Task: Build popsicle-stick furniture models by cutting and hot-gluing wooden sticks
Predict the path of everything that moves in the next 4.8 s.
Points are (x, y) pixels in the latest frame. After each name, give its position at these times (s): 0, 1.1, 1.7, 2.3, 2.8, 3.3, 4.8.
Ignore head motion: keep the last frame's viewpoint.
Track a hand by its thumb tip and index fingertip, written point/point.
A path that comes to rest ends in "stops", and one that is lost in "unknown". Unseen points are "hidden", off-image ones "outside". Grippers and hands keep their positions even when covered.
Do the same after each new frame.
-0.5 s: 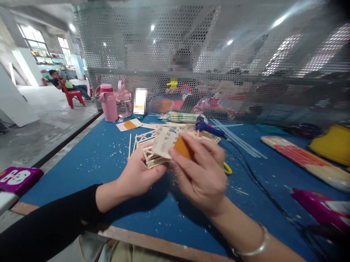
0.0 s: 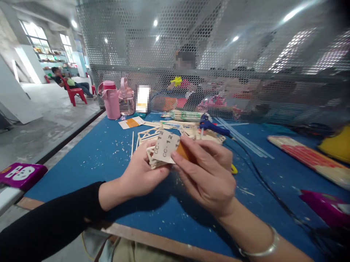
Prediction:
wooden stick furniture model: (157, 157) (157, 158) (173, 153) (173, 156) (177, 154) (178, 152) (170, 159)
sandpaper sheet: (172, 148) (167, 147) (207, 138) (212, 140) (221, 139) (223, 139) (177, 142)
left hand: (171, 162)/(175, 155) (171, 165)/(179, 160) (174, 161)/(179, 150) (170, 155)/(175, 152) (151, 135)/(166, 143) (163, 141)/(160, 145) (182, 160)/(179, 157)
right hand: (180, 156)/(173, 146) (171, 165)/(161, 158) (212, 148)/(205, 130) (182, 154)/(191, 141) (188, 151)/(191, 140) (191, 150)/(195, 141) (179, 159)/(170, 146)

